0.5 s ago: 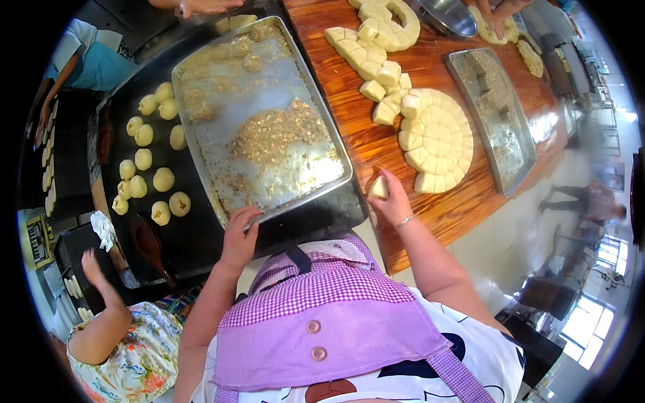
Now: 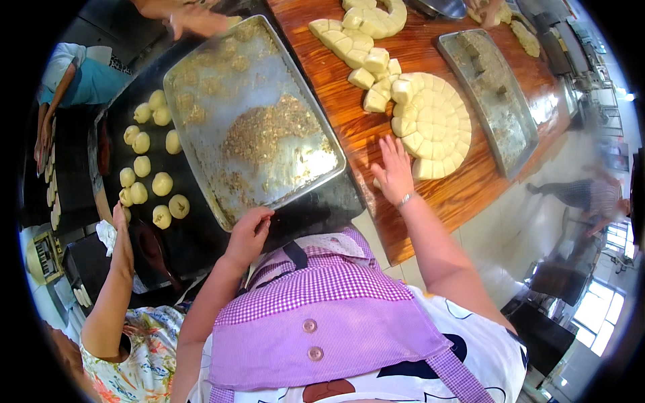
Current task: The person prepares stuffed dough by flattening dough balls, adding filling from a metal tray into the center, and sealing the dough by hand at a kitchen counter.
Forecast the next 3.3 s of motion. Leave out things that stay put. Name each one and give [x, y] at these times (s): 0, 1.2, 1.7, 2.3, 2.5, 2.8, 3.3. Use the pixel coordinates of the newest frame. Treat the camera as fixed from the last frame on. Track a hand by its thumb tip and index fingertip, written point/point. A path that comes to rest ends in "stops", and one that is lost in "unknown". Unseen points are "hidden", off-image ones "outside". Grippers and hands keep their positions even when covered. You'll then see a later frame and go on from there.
pale dough piece: hidden [386, 180] [381, 179] [288, 203] [261, 211] [264, 220] [259, 212]
left hand: [268, 222]/[270, 212] [295, 226]/[301, 215] [287, 219]/[290, 209] [248, 192]/[282, 185] [222, 200]/[254, 187] [231, 214]/[254, 202] [226, 204]/[247, 193]
right hand: [369, 171]/[379, 145] [348, 178]/[359, 151] [410, 174]/[416, 165] [302, 193]/[302, 190] [312, 149]/[321, 127] [309, 150]/[322, 120] [308, 155]/[313, 127]

